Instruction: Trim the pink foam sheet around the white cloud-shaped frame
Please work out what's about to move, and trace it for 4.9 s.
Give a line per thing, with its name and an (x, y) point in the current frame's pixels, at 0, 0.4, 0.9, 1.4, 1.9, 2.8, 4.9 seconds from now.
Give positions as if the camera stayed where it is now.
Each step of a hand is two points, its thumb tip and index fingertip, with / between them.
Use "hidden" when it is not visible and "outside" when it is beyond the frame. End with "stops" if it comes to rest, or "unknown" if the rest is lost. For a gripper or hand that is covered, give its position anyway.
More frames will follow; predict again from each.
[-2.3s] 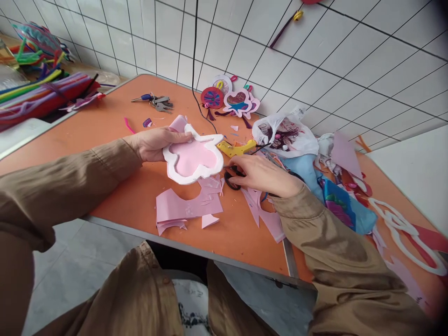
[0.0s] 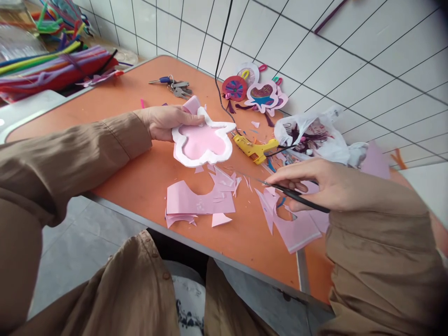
white cloud-shaped frame with pink foam backing: (202, 142) (204, 142) (212, 136) (215, 137) (227, 151) (228, 145) (252, 135)
black-handled scissors: (269, 194) (270, 191) (272, 160) (255, 174) (264, 178) stops
left hand: (206, 119)/(207, 117) (208, 119)/(206, 121) (212, 115)/(209, 114) (210, 112)/(209, 118) (234, 123)/(221, 133) (224, 119)/(220, 128) (254, 138)/(244, 142)

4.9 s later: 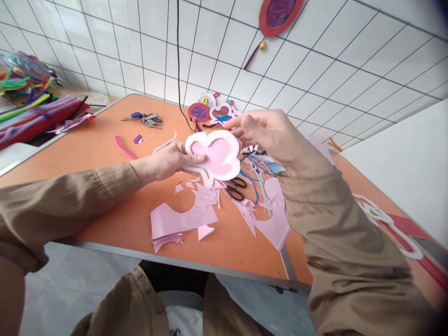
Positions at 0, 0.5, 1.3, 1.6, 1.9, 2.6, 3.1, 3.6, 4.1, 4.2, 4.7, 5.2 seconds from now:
white cloud-shaped frame with pink foam backing: (214, 155) (210, 159) (223, 153) (223, 152) (222, 153) (219, 153) (215, 159) (212, 163) (211, 161) (208, 151) (203, 144) (202, 143)
left hand: (213, 158)/(211, 160) (211, 165)/(206, 170) (203, 156)/(207, 175) (209, 161)/(206, 172) (207, 170)/(204, 165) (204, 170)/(198, 172) (212, 172)/(203, 175) (211, 173)/(200, 184) (208, 170)/(200, 179) (206, 163)/(199, 175) (199, 157)/(194, 169) (197, 154)/(191, 167)

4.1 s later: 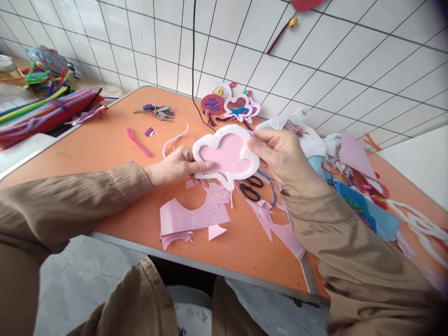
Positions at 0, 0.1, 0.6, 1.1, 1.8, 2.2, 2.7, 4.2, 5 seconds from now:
white cloud-shaped frame with pink foam backing: (225, 155) (223, 144) (218, 135) (217, 135) (210, 131) (212, 132) (209, 130) (217, 143) (218, 144)
left hand: (222, 165)/(212, 174) (220, 158)/(211, 170) (213, 150)/(206, 164) (210, 148)/(203, 161) (206, 141)/(200, 152) (207, 143)/(205, 154) (209, 144)/(205, 155) (214, 157)/(208, 168) (216, 159)/(211, 169)
right hand: (239, 140)/(242, 153) (248, 135)/(242, 153) (240, 150)/(234, 161) (224, 167)/(226, 155) (233, 163)/(230, 148) (231, 141)/(224, 162) (213, 150)/(220, 165) (239, 136)/(234, 143) (239, 141)/(234, 144)

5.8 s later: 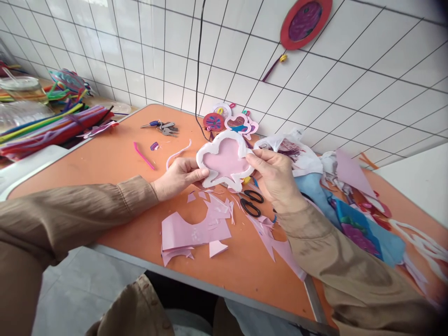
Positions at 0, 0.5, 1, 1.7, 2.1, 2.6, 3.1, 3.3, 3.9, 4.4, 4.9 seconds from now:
white cloud-shaped frame with pink foam backing: (226, 160) (226, 160) (222, 164) (216, 171) (216, 173) (220, 180) stops
left hand: (216, 171)/(211, 178) (212, 159)/(210, 166) (213, 157)/(210, 162) (213, 153)/(207, 168) (214, 160)/(193, 174) (211, 179)/(207, 180) (210, 184)/(224, 170) (209, 181)/(217, 169) (213, 177)/(203, 179) (216, 161)/(201, 181) (212, 157)/(201, 180)
right hand: (238, 156)/(242, 156) (238, 157)/(241, 155) (236, 160)/(237, 162) (230, 167)/(230, 170) (232, 169)/(229, 170) (233, 169)/(225, 174) (231, 171)/(227, 182) (229, 172)/(225, 179) (222, 177)/(222, 178) (226, 174)/(229, 174) (226, 171)/(233, 167)

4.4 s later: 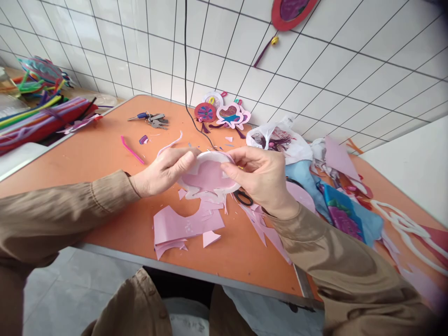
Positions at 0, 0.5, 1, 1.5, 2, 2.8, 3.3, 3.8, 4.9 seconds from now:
white cloud-shaped frame with pink foam backing: (210, 175) (210, 172) (210, 176) (206, 181) (205, 178) (204, 167) (203, 166) (207, 165) (200, 178)
left hand: (203, 151)/(192, 173) (199, 147)/(191, 172) (214, 177)/(207, 165) (216, 170)/(199, 179) (211, 162)/(193, 173) (203, 151)/(195, 163) (203, 149)/(195, 160) (203, 156)/(202, 162) (208, 158)/(198, 173)
right hand: (216, 164)/(219, 165) (216, 162)/(224, 157) (214, 164)/(219, 164) (207, 169)/(210, 170) (237, 141)/(224, 156) (218, 169)/(218, 168) (218, 162)/(217, 165) (220, 156)/(222, 160) (208, 168)/(213, 172)

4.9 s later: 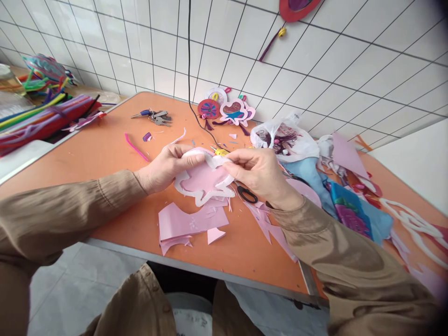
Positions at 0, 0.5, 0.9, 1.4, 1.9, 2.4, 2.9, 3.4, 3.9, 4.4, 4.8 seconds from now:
white cloud-shaped frame with pink foam backing: (204, 175) (203, 175) (202, 169) (202, 167) (205, 171) (205, 184) (203, 169) (197, 160) (197, 160) (200, 165) (201, 166)
black-handled scissors: (241, 189) (241, 189) (241, 189) (242, 186) (247, 183) (240, 165) (244, 151) (233, 170) (231, 179) (239, 180) (240, 179)
left hand: (214, 155)/(203, 170) (214, 158)/(206, 168) (211, 151)/(202, 161) (210, 145)/(201, 157) (212, 151)/(199, 163) (218, 169)/(208, 173) (209, 144)/(201, 154) (192, 134)/(196, 142) (193, 133)/(196, 140) (196, 139)/(201, 148) (200, 141)/(203, 149)
right hand: (213, 165)/(217, 170) (212, 165)/(217, 173) (232, 158)/(235, 158) (251, 193)/(243, 190) (254, 192)/(237, 175) (237, 189)/(232, 170) (243, 165)/(233, 158) (231, 177)/(229, 168) (235, 181)/(226, 176) (218, 183)/(216, 170) (220, 182)/(220, 179)

